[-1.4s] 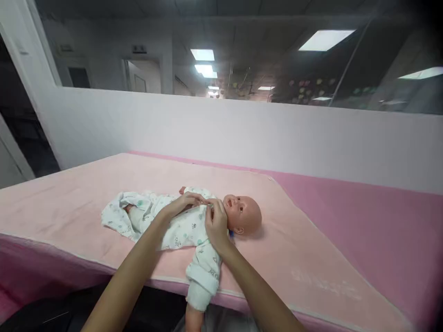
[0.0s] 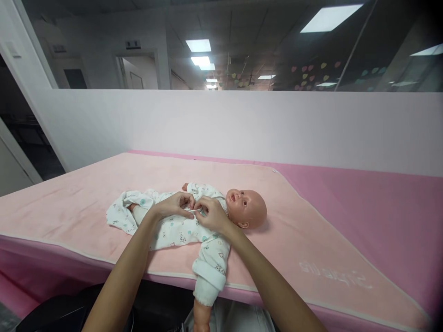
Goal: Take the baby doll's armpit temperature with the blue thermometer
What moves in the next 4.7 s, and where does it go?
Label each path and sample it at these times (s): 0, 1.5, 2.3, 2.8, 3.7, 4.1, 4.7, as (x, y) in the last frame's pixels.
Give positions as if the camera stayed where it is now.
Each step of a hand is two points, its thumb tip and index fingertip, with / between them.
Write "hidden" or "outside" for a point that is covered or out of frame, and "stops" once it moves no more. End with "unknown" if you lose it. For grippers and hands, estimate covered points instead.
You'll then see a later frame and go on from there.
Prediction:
left hand: (195, 218)/(192, 209) (191, 211)/(198, 200) (191, 205)/(197, 194) (187, 195)/(190, 186) (172, 216)/(177, 213) stops
right hand: (198, 211)/(195, 211) (196, 205)/(193, 206) (195, 207)/(193, 204) (180, 212)/(184, 210) stops

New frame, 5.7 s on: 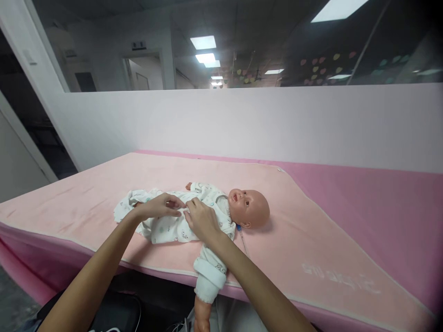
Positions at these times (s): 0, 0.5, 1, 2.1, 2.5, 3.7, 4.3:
blue-tipped thermometer: (242, 239) (242, 239) (260, 200) (251, 247) (243, 238) (242, 234) (242, 234)
left hand: (182, 212)/(186, 208) (222, 190)/(223, 191) (221, 190)/(223, 192) (212, 204)/(214, 205) (214, 209)/(216, 207) (214, 204)/(217, 204) (212, 204)/(216, 204)
right hand: (187, 212)/(188, 207) (249, 250)/(249, 253) (283, 191)/(297, 218) (259, 240)/(267, 261) (245, 242)/(250, 253) (215, 205)/(208, 198) (217, 206)/(207, 199)

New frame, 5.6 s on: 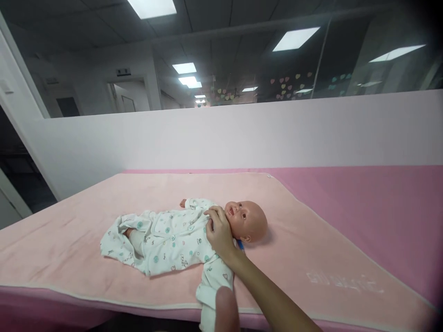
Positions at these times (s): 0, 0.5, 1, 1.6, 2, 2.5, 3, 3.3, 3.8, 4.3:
right hand: (213, 221)/(203, 215) (213, 221)/(202, 216) (210, 223)/(201, 216) (203, 231)/(196, 226) (194, 232)/(192, 231) (194, 231)/(193, 234) (195, 231)/(195, 232) (195, 232)/(194, 237) stops

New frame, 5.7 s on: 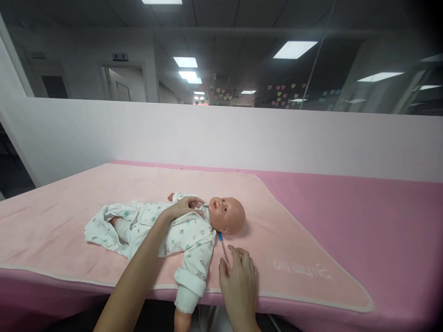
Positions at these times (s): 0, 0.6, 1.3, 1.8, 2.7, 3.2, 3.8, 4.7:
blue-tipped thermometer: (224, 248) (221, 228) hidden hidden hidden hidden hidden hidden
left hand: (202, 213)/(205, 205) (187, 192)/(186, 189) (184, 191)/(187, 192) (184, 196)/(183, 195) (183, 201)/(180, 201) stops
right hand: (228, 256)/(227, 247) (238, 238)/(235, 240) (196, 203)/(192, 204) (196, 204)/(193, 201) (231, 193)/(226, 196) (233, 196)/(227, 196) (233, 197)/(227, 199) (233, 196)/(231, 203)

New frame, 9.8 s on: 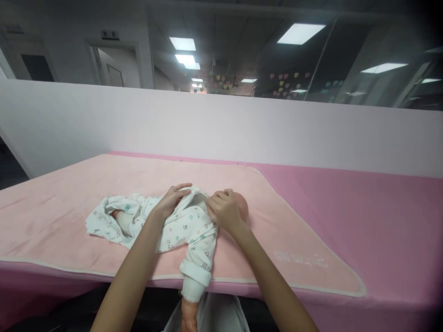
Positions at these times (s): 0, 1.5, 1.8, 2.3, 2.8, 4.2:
blue-tipped thermometer: hidden (217, 214) (239, 245) (235, 242) (230, 240) (230, 240)
left hand: (192, 191)/(192, 184) (200, 207)/(204, 202) (199, 206)/(203, 199) (195, 200)/(198, 192) (195, 201)/(197, 193) (194, 208)/(198, 199)
right hand: (212, 201)/(209, 205) (241, 225)/(239, 219) (250, 255)/(245, 250) (198, 206)/(198, 209) (200, 208)/(193, 204) (202, 207)/(199, 200)

